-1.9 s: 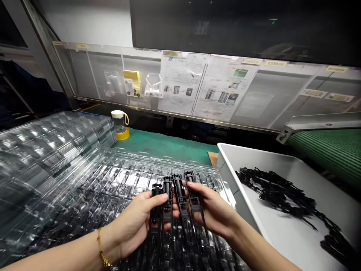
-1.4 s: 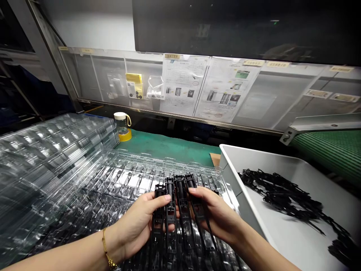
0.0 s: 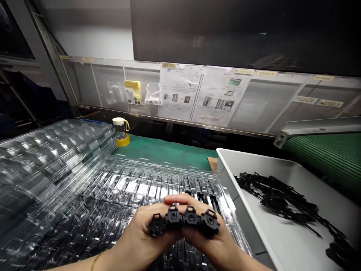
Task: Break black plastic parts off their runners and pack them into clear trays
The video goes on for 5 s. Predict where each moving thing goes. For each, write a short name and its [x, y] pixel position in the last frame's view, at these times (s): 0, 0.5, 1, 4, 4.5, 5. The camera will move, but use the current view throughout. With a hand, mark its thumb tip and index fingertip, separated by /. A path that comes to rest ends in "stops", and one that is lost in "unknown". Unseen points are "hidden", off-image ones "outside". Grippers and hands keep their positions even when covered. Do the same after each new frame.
pair of black plastic parts: [165, 221] [129, 164] [147, 190] stops
pair of black plastic parts: [200, 219] [199, 185] [170, 194] [188, 201] hidden hidden
bunch of black plastic parts: hidden hidden hidden [231, 179] [165, 197] [169, 204]
left hand: [188, 225]/[196, 216] [141, 166]/[148, 163] [146, 202]/[161, 194] [161, 200]/[161, 179] [172, 218]/[171, 214] [176, 226]/[183, 223]
right hand: [184, 228]/[171, 209] [191, 184]/[182, 178] [169, 211]/[160, 192] [255, 163]/[237, 167] [183, 176]/[172, 184] [179, 188]/[165, 190]

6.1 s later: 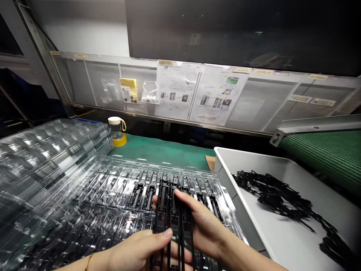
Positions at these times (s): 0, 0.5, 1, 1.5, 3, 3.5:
bunch of black plastic parts: [173, 222] [173, 220] [179, 217] [161, 229] [149, 217] [120, 172]
left hand: [176, 229]/[192, 257] [173, 234]/[192, 263] [176, 241]/[189, 258] [163, 207]/[172, 209] [159, 202]/[159, 194] [127, 173]/[125, 164]
right hand: [178, 190]/[159, 198] [178, 191]/[160, 197] [178, 204]/[166, 197] [172, 256]/[155, 211] [195, 205]/[177, 203] [191, 203]/[177, 205]

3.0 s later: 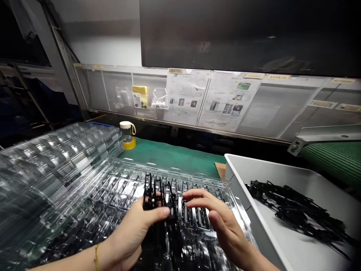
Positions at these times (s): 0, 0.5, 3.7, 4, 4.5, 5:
bunch of black plastic parts: [161, 222] [131, 175] [123, 194] stops
bunch of black plastic parts: hidden hidden [210, 234] [187, 220] [187, 228] [184, 229]
left hand: [171, 207]/[170, 199] [138, 176]/[136, 168] unknown
right hand: [207, 213]/[188, 210] [203, 211]/[189, 212] [222, 235]/[190, 199] [193, 194]/[178, 192] [200, 205]/[189, 194] [192, 212]/[186, 208]

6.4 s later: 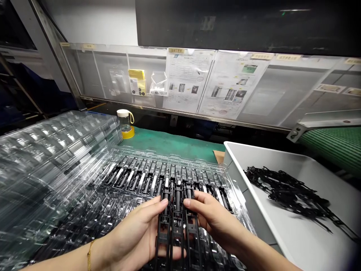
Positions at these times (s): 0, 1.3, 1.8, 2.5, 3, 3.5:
bunch of black plastic parts: [178, 220] [195, 224] [200, 238] [174, 223] [168, 219] [95, 151]
left hand: [169, 197]/[178, 200] [183, 229]/[193, 205] [188, 250]/[198, 204] [177, 212]/[181, 197] [182, 233]/[184, 201] [105, 155]/[106, 142]
right hand: [185, 199]/[180, 202] [191, 235]/[183, 231] [183, 240]/[189, 234] [184, 232]/[171, 222] [179, 251]/[172, 213] [181, 264]/[175, 201]

